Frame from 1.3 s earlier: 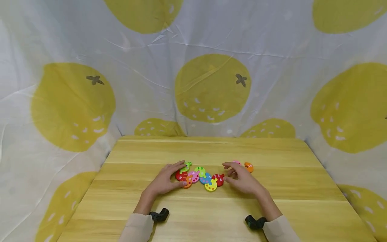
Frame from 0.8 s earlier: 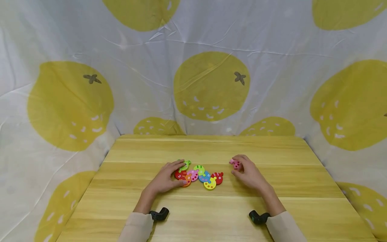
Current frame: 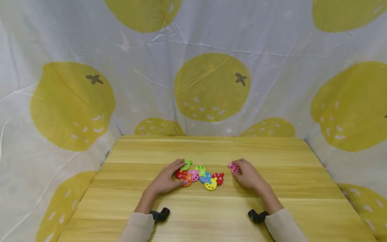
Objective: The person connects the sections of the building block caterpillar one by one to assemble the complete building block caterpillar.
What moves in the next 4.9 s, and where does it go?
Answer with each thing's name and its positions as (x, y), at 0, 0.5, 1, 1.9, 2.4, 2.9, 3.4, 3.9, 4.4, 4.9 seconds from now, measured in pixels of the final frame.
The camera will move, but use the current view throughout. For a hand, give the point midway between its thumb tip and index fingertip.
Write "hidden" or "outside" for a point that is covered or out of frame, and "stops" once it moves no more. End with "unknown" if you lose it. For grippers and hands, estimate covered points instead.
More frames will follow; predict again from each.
pink caterpillar block: (235, 168) (231, 170) (227, 172) stops
orange caterpillar end block: (246, 165) (246, 165) (246, 165) (246, 165) (246, 165) (246, 166) (242, 170) (242, 172) (237, 177) (233, 178)
right hand: (229, 169) (225, 172) (220, 173) (220, 176) (224, 173) (238, 164) (237, 170) (237, 173) (232, 179) (228, 180)

